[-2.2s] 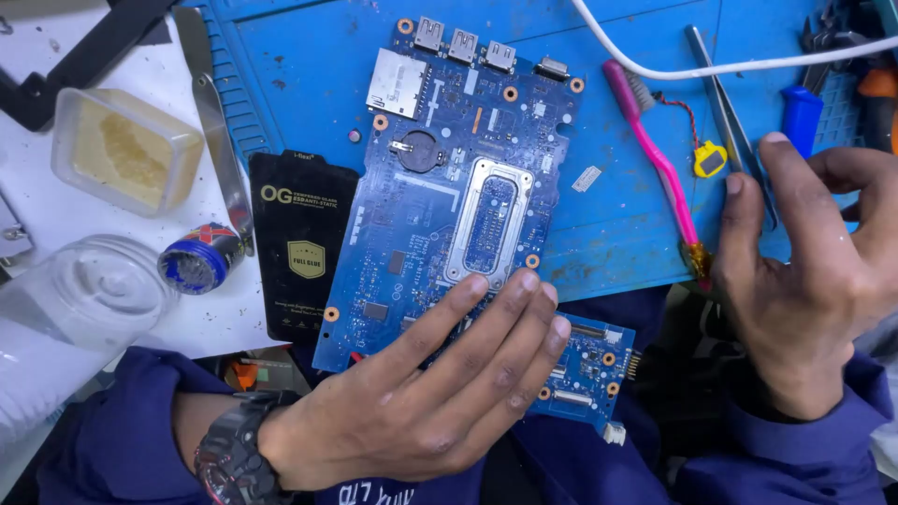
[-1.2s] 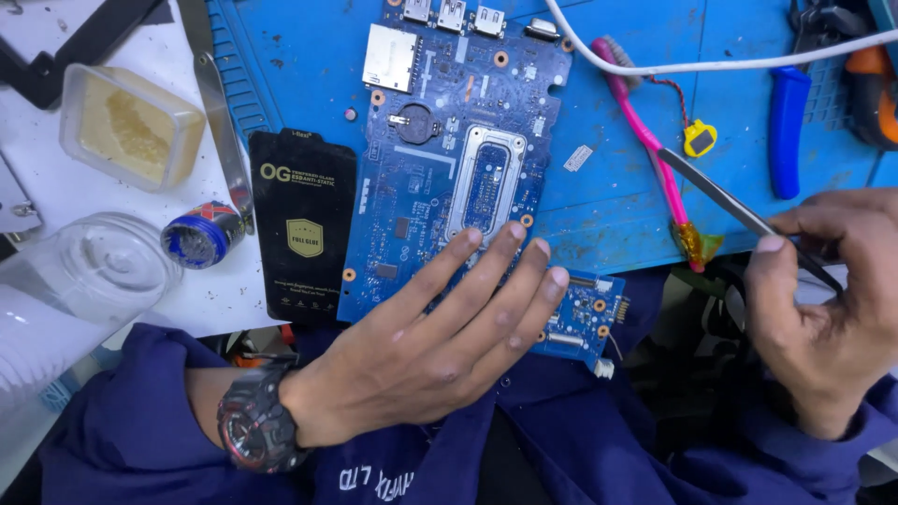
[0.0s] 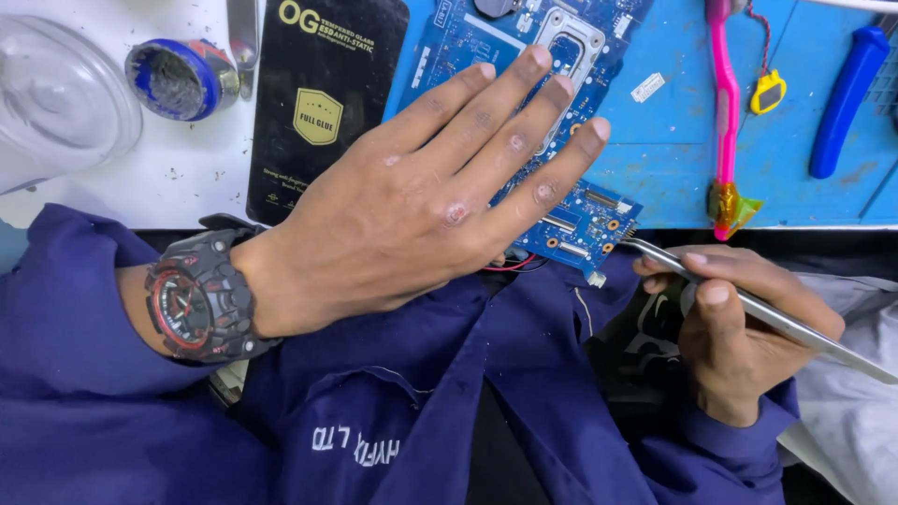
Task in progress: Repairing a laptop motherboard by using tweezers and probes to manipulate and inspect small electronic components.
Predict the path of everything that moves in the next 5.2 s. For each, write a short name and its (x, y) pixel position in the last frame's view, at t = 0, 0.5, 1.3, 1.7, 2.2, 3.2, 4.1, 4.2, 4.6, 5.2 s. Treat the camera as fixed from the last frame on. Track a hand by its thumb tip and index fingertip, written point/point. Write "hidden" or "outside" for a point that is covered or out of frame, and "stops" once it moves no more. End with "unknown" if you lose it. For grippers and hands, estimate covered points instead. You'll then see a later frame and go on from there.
blue laptop motherboard: (522, 84) (541, 80) (548, 90) (543, 93) (577, 146) outside (568, 326) (575, 324) (565, 206) (574, 165)
metal tweezers: (765, 311) (750, 291) (759, 326) (770, 215) (845, 216) outside (875, 334) (870, 340) (832, 308) (769, 260)
left hand: (535, 172)/(594, 124) (497, 90)/(560, 38) (484, 257)/(575, 67) (569, 256)/(624, 230) (588, 310)/(639, 312) unknown
right hand: (706, 281)/(693, 259) (693, 273)/(697, 257) (717, 283)/(711, 257) (765, 163)/(746, 146) (850, 182)/(844, 156) outside (876, 332)/(836, 215) (864, 338)/(824, 227) (822, 279)/(782, 211) (718, 224)/(745, 194)

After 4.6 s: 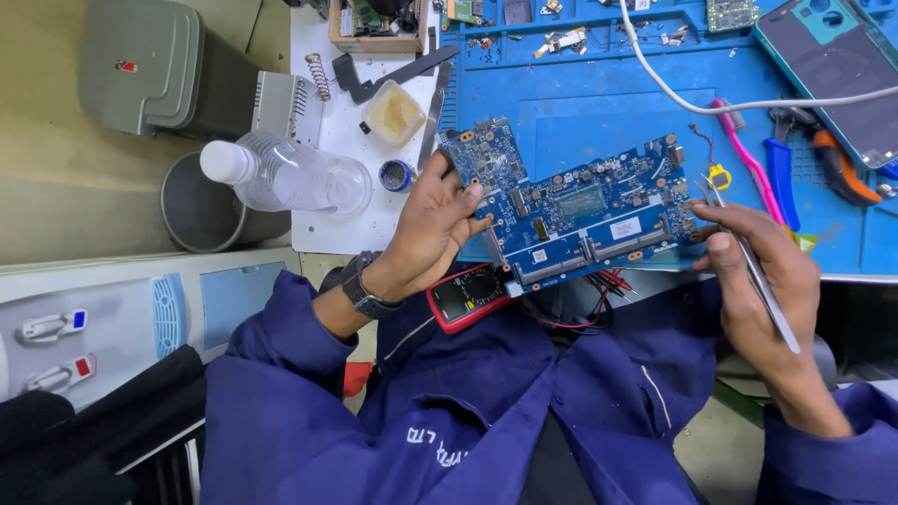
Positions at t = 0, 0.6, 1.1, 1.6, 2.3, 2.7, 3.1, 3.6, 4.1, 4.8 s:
blue laptop motherboard: (568, 213) (584, 197) (581, 185) (564, 183) (567, 164) stops
metal tweezers: (751, 267) (712, 251) (693, 256) (632, 243) (587, 188) (588, 188) (588, 185) (591, 186) (589, 187) (583, 184)
left hand: (482, 187)/(475, 152) (488, 182)/(461, 127) (492, 188)/(461, 113) (514, 221)/(470, 114) (476, 157)/(491, 121) (477, 159)/(490, 121) (477, 160)/(500, 125) (469, 156)/(501, 123) (469, 158)/(491, 121) (474, 164)/(482, 122)
right hand: (716, 235)/(697, 212) (673, 231)/(681, 210) (655, 236)/(664, 216) (576, 227)/(581, 208) (535, 193)/(541, 188) stops

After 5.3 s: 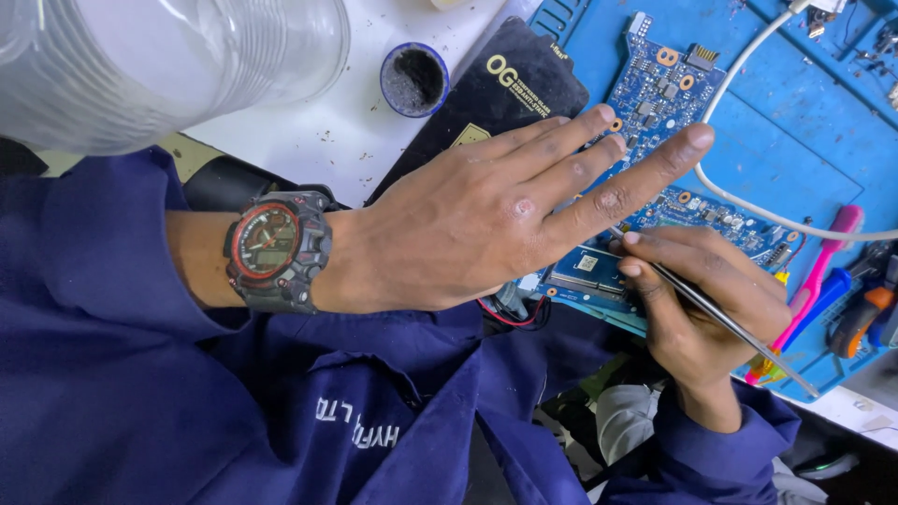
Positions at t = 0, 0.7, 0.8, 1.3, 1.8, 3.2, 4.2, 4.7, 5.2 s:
left hand: (556, 163)/(682, 156) (579, 171)/(688, 153) (580, 170)/(684, 154) (584, 169)/(685, 156) (584, 169)/(686, 153) (594, 175)/(687, 159) (587, 169)/(685, 156) stops

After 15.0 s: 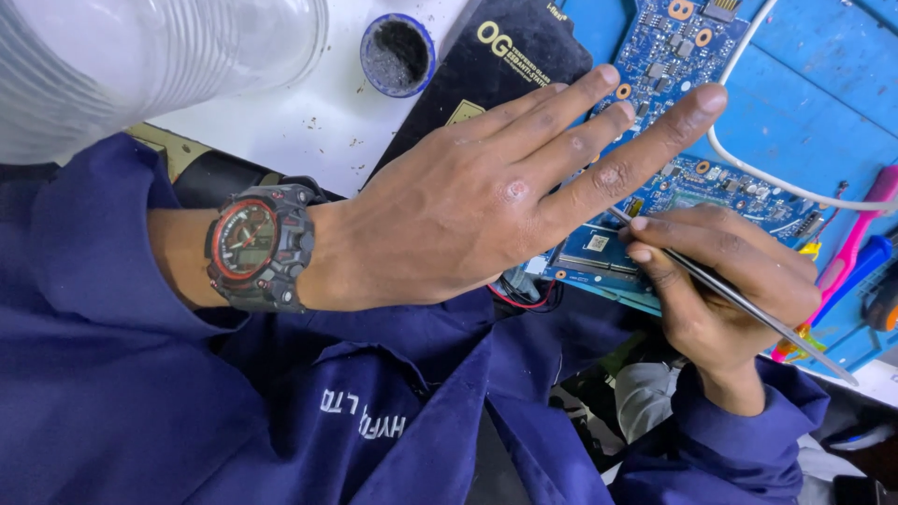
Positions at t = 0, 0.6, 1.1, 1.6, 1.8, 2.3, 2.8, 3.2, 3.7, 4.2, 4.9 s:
metal tweezers: (735, 295) (733, 297) (734, 296) (735, 293) (734, 293) (766, 409) (745, 496) (796, 383) (753, 324) (727, 308) (713, 318)
left hand: (591, 147)/(693, 121) (585, 154)/(682, 125) (590, 151)/(689, 119) (564, 142)/(690, 125) (574, 146)/(686, 125) (628, 287)/(736, 195) (644, 317)/(645, 303) (575, 180)/(571, 212) (595, 208)/(631, 163) (586, 178)/(606, 142) (586, 182)/(604, 150)
right hand: (629, 238)/(638, 232) (628, 244)/(633, 237) (627, 242)/(635, 234) (626, 240)/(638, 227) (629, 239)/(638, 227) (676, 320)/(691, 317) (689, 400)/(680, 389) (713, 303)/(727, 298) (660, 265)/(663, 255) (644, 253)/(651, 244) (640, 257)/(641, 249)

